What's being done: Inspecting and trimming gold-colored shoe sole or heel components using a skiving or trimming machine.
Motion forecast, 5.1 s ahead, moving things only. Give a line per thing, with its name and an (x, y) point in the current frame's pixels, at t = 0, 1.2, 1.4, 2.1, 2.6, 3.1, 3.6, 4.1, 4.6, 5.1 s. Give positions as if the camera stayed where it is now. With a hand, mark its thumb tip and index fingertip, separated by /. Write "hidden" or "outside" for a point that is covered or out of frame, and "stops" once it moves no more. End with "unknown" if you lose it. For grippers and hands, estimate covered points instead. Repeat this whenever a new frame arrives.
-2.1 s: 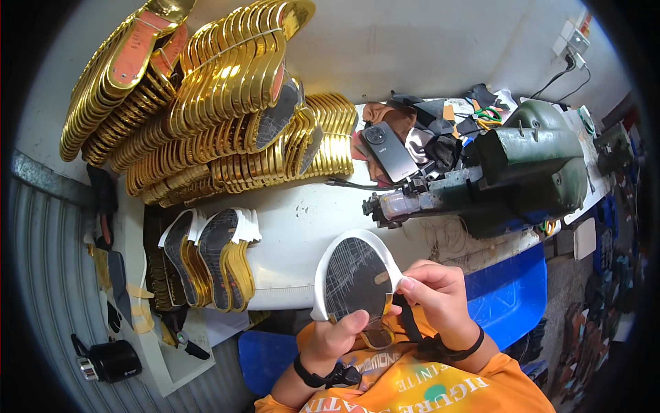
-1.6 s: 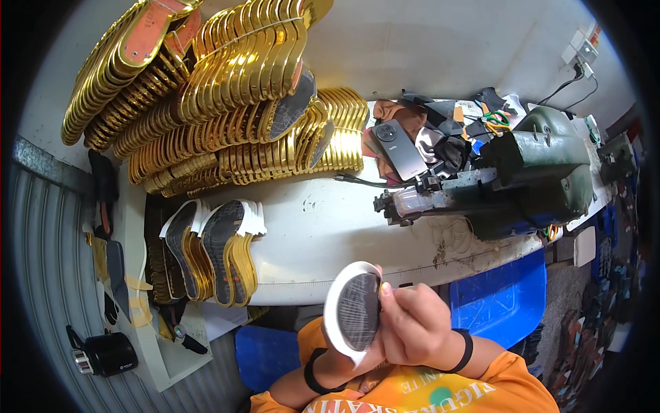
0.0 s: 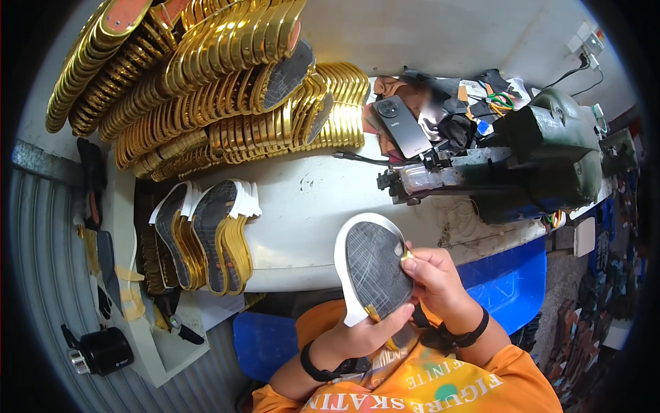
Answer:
gold-edged dark insole: (377, 279) (376, 268) (389, 275) (396, 219) (397, 195) (404, 193) (404, 188) (397, 184) (390, 188) (397, 201)
left hand: (408, 299)/(407, 262) (403, 312)/(409, 265) (386, 312)/(393, 282) (421, 226)/(418, 172) (414, 208)/(432, 146) (421, 197)/(435, 151) (420, 192)/(418, 158) (406, 170)/(402, 157) (389, 166)/(375, 163) (386, 190)/(367, 201)
right hand: (403, 261)/(400, 277) (389, 307)/(424, 296) (434, 262)/(448, 258) (450, 246)/(445, 239) (418, 253)/(407, 250) (421, 256)/(411, 253) (426, 242)/(416, 241) (418, 218)/(415, 232) (419, 200)/(415, 221) (425, 196)/(422, 224)

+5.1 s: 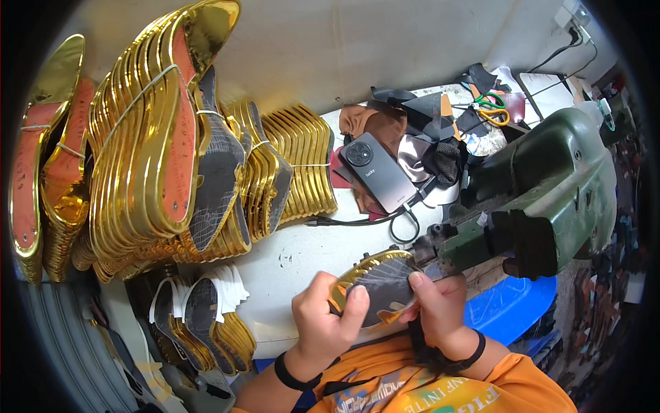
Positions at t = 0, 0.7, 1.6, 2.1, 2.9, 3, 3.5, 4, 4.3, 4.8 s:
gold-edged dark insole: (376, 291) (388, 298) (370, 374) (375, 383) (364, 372) (354, 371) (349, 406) outside (372, 375) (357, 376)
left hand: (362, 287)/(343, 298) (383, 286)/(382, 309) (377, 370)/(379, 374) (391, 377)/(354, 330) (382, 365)/(357, 322) (364, 365)/(353, 322) (286, 395)/(329, 389) (345, 408)/(376, 385) (309, 371)/(319, 351) (328, 336)/(321, 325)
right hand: (410, 275)/(408, 306) (412, 288)/(417, 303) (400, 355)/(403, 359) (389, 370)/(394, 361) (386, 368)/(384, 361) (380, 372)/(377, 364) (388, 379)/(382, 361) (398, 380)/(385, 386) (390, 380)/(376, 354) (382, 387)/(373, 348)

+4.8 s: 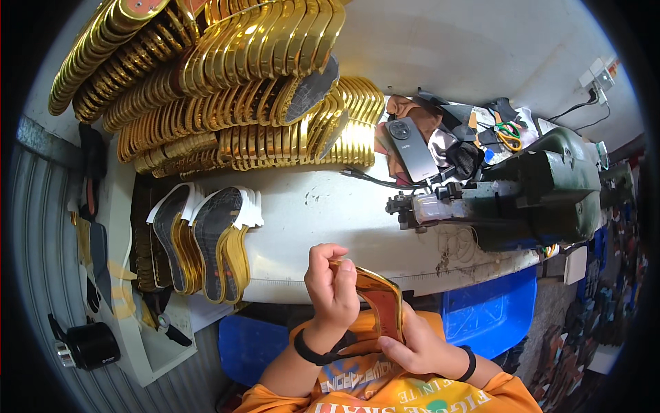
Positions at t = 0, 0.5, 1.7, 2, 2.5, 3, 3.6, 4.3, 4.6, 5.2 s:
gold-edged dark insole: (379, 299) (450, 251) stops
gold-edged dark insole: (211, 237) (210, 233) (374, 300) (369, 298) (381, 300) (372, 279) (380, 299) (408, 311) (397, 310) (371, 257)
left hand: (347, 265)/(343, 252) (220, 257)/(192, 242) (381, 334)/(376, 290) (364, 332)/(368, 282) (401, 342)/(405, 314) (375, 292)/(361, 250) (396, 341)/(408, 312) (389, 334)/(393, 317) (395, 316)/(383, 274) (395, 273)/(413, 210)
right hand: (382, 341)/(381, 296) (438, 273)/(468, 244) (415, 313)/(404, 311) (417, 300)/(405, 303) (413, 290)/(409, 286) (386, 319)/(395, 317) (383, 342)/(409, 326) (427, 314)/(413, 292) (438, 303)/(424, 281) (409, 295)/(408, 303)

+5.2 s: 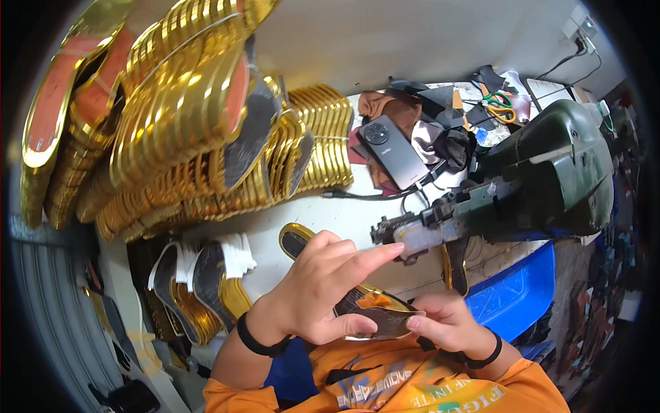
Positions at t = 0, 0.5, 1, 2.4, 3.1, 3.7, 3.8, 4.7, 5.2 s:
gold-edged dark insole: (359, 297) (398, 244) (395, 245) (384, 245) (399, 259) (406, 258) (397, 278) (384, 347) (391, 350)
left hand: (380, 323)/(393, 248) (419, 258)/(441, 193) (417, 253)/(427, 199) (373, 223)/(360, 223) (397, 258)/(386, 275) (403, 254)/(397, 280) (392, 283)/(398, 295) (392, 361)/(398, 321) (405, 359)/(412, 333)
right hand: (408, 323)/(409, 327) (423, 304)/(409, 296) (415, 303)/(408, 301) (416, 249)/(409, 272) (432, 263)/(435, 277) (438, 249)/(442, 241) (431, 273)/(435, 268) (418, 343)/(426, 335) (428, 328)/(431, 327)

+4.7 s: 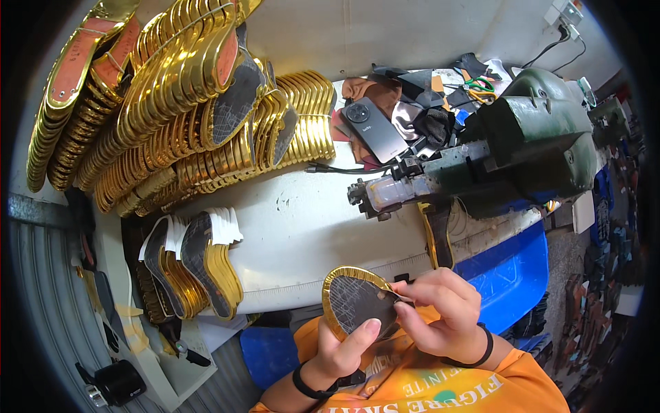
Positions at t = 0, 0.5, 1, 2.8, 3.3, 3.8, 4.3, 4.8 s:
gold-edged dark insole: (363, 308) (371, 311) (357, 311) (372, 315) (374, 309) (386, 312) (379, 304) (377, 258)
left hand: (373, 324)/(378, 283) (385, 321)/(392, 294) (379, 326)/(368, 280) (397, 332)/(394, 310) (397, 325)/(394, 305) (403, 330)/(392, 293) (396, 318)/(385, 284) (361, 266)/(371, 258)
right hand: (398, 303)/(405, 292) (409, 288)/(410, 286) (401, 307)/(401, 293) (395, 303)/(412, 306) (399, 295)/(408, 306) (404, 293)/(402, 310) (400, 294)/(379, 295) (397, 252)/(382, 261)

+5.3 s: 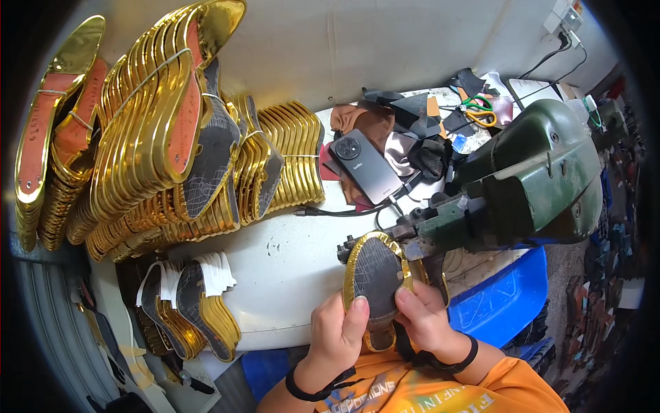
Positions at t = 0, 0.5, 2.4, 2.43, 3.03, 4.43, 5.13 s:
gold-edged dark insole: (376, 287) (370, 274) (396, 353) (396, 354) (397, 352) (401, 348) (395, 348)
left hand: (362, 296)/(366, 300) (358, 281)/(358, 293) outside outside outside outside/(235, 393) outside/(254, 384)
right hand: (395, 289)/(387, 301) (395, 270)/(402, 298) (413, 358)/(396, 345) (411, 358)/(395, 346) (411, 360)/(396, 343) (414, 353)/(403, 344) (409, 352)/(396, 342)

